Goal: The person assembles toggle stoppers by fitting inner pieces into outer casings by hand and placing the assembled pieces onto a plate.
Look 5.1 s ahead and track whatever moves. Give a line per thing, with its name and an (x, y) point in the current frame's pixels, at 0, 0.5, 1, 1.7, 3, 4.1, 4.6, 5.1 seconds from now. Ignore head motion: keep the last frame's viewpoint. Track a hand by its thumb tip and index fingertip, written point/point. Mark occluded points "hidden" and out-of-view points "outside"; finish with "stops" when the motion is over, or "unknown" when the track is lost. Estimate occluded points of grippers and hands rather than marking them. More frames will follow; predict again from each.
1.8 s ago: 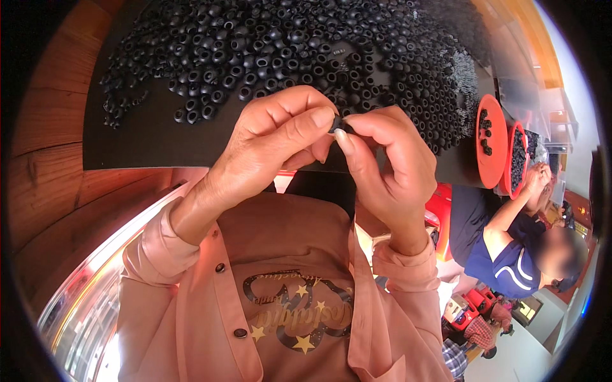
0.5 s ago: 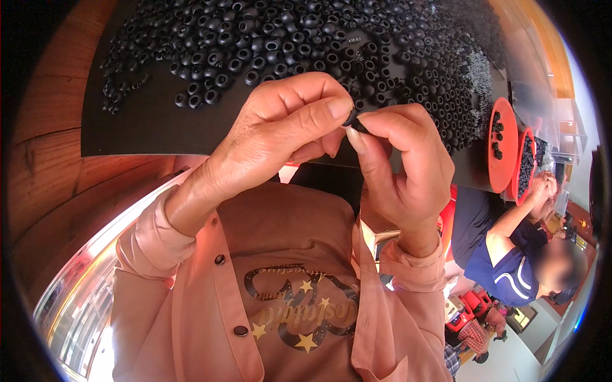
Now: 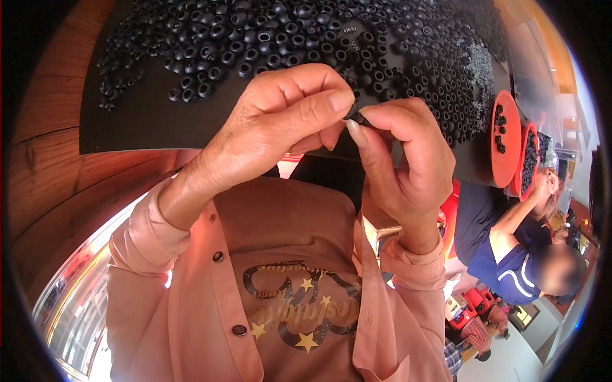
black toggle outer casing: (352, 111) (353, 115) (386, 105) (373, 115) (348, 134) (346, 120) (348, 116) (351, 113)
black toggle inner piece: (360, 118) (358, 123) (392, 111) (376, 122) (349, 141) (351, 127) (356, 116) (361, 112)
left hand: (341, 93)/(350, 110) (345, 95)/(351, 114) (383, 88)/(381, 103) (373, 96)/(373, 107) (350, 114)/(353, 122) (345, 102)/(351, 115) unknown
right hand: (355, 125)/(369, 109) (347, 127)/(365, 112) (381, 117)/(399, 101) (366, 127)/(386, 115) (342, 146)/(357, 136) (346, 133)/(357, 123) (351, 124)/(360, 113) (356, 121)/(366, 107)

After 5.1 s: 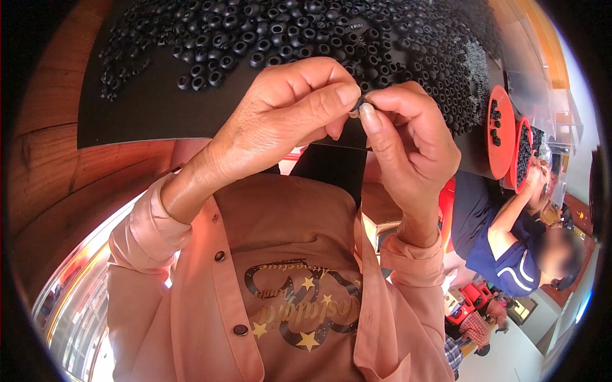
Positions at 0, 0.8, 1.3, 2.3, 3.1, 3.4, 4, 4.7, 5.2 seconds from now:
black toggle outer casing: (358, 103) (361, 111) (358, 111) (346, 94) (351, 108) (352, 107) (356, 104) (353, 103) (358, 109)
black toggle inner piece: (367, 102) (367, 117) (366, 112) (354, 82) (356, 98) (361, 99) (364, 99) (360, 106) (365, 109)
left hand: (349, 87)/(355, 102) (358, 95)/(357, 110) (355, 95)/(353, 111) (335, 79)/(341, 98) (347, 97)/(347, 114) (346, 91)/(347, 108) (351, 91)/(349, 111) (343, 84)/(349, 100) (350, 92)/(353, 108)
right hand: (362, 111)/(372, 98) (364, 125)/(373, 116) (364, 120)/(375, 111) (359, 88)/(367, 73) (357, 105)/(366, 95) (360, 108)/(368, 96) (366, 109)/(374, 95) (361, 115)/(369, 100) (362, 119)/(371, 106)

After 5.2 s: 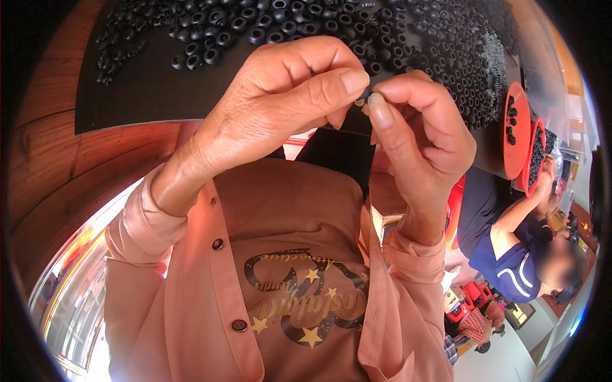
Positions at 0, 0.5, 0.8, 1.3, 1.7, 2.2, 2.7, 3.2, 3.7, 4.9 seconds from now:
black toggle outer casing: (364, 93) (363, 91) (353, 79) (353, 70) (357, 67) (357, 66) (362, 84) (365, 84) (366, 84) (356, 100)
black toggle inner piece: (372, 94) (369, 99) (367, 80) (359, 77) (361, 79) (360, 78) (370, 82) (374, 88) (375, 93) (359, 118)
left hand: (356, 73)/(359, 92) (358, 75)/(359, 91) (346, 59)/(352, 79) (340, 48)/(351, 72) (343, 44)/(357, 64) (343, 44)/(358, 64) (351, 62)/(359, 79) (358, 65)/(360, 83) (362, 62)/(362, 84) (353, 80)/(352, 99)
right hand: (369, 104)/(379, 90) (371, 106)/(379, 96) (375, 88)/(383, 77) (364, 85)/(370, 72) (365, 88)/(374, 73) (361, 89)/(372, 73) (375, 92)/(376, 75) (379, 97)/(383, 81) (379, 103)/(383, 88) (358, 126)/(367, 120)

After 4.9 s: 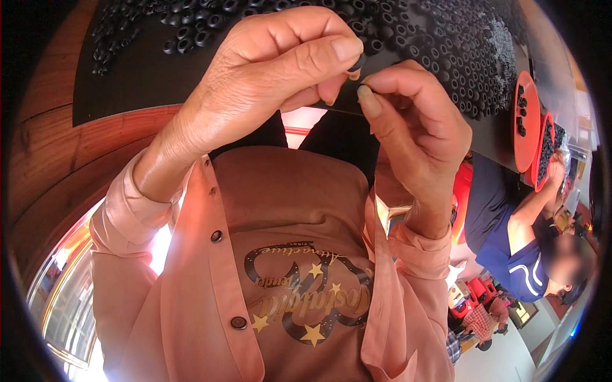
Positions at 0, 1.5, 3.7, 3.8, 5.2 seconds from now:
black toggle outer casing: (358, 62) (313, 54) outside outside (388, 43)
black toggle inner piece: (362, 86) (315, 65) (362, 8) (364, 8) (399, 55)
left hand: (352, 37)/(354, 63) (295, 30)/(315, 51) outside/(336, 8) outside/(339, 8) (378, 15)/(385, 47)
right hand: (362, 96)/(372, 88) (326, 75)/(325, 54) (356, 25)/outside (358, 24)/outside (380, 68)/(412, 44)

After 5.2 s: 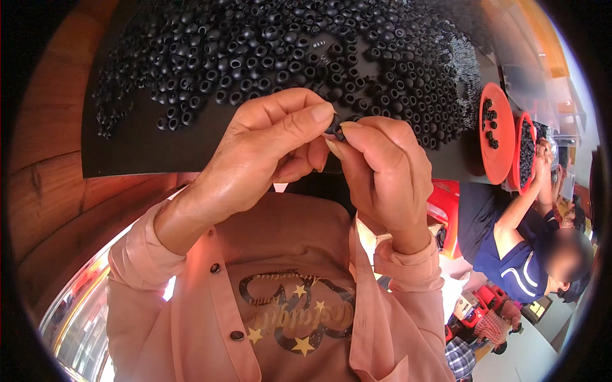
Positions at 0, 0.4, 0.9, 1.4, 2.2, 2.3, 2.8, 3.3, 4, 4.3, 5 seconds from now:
black toggle outer casing: (333, 124) (331, 129) (328, 132) (320, 116) (326, 128) (326, 128) (325, 131) (323, 132) (331, 139) (334, 146) (330, 148)
black toggle inner piece: (340, 134) (339, 140) (332, 132) (326, 123) (332, 137) (332, 137) (330, 138) (328, 139) (336, 143) (338, 148) (332, 153)
left hand: (322, 104)/(332, 127) (318, 111)/(326, 134) (322, 120)/(324, 136) (311, 100)/(319, 119) (314, 111)/(326, 127) (313, 112)/(326, 128) (317, 113)/(323, 131) (315, 114)/(322, 132) (327, 127)/(327, 141) (333, 132)/(332, 143) (330, 137)/(329, 145)
right hand: (330, 143)/(346, 128) (327, 146)/(349, 129) (331, 131)/(341, 127) (320, 128)/(333, 109) (323, 140)/(340, 124) (321, 141)/(339, 125) (317, 142)/(336, 130) (317, 144)/(334, 132) (326, 149)/(338, 139) (329, 155)/(340, 145) (327, 161)/(338, 152)

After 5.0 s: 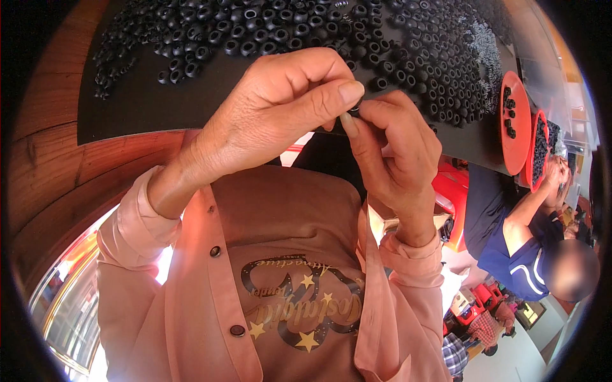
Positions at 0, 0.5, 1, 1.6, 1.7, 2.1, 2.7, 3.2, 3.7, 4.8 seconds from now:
black toggle outer casing: (355, 104) (357, 103) (346, 93) (342, 87) (345, 87) (337, 77) (330, 54) (320, 57) (329, 80) (340, 85)
black toggle inner piece: (355, 113) (354, 112) (354, 103) (348, 98) (352, 98) (352, 77) (338, 52) (330, 63) (335, 86) (348, 93)
left hand: (356, 89)/(353, 101) (355, 87)/(356, 99) (338, 73)/(342, 94) (335, 73)/(337, 97) (337, 73)/(338, 97) (326, 57)/(334, 86) (312, 34)/(326, 68) (301, 35)/(319, 67) (316, 57)/(330, 80) (330, 65)/(341, 86)
right hand: (348, 122)/(362, 111) (349, 123)/(360, 112) (347, 115)/(361, 104) (355, 109)/(366, 100) (358, 110)/(370, 101) (356, 98)/(371, 96) (339, 70)/(358, 64) (336, 80)/(341, 59) (332, 100)/(357, 99) (350, 104)/(366, 96)

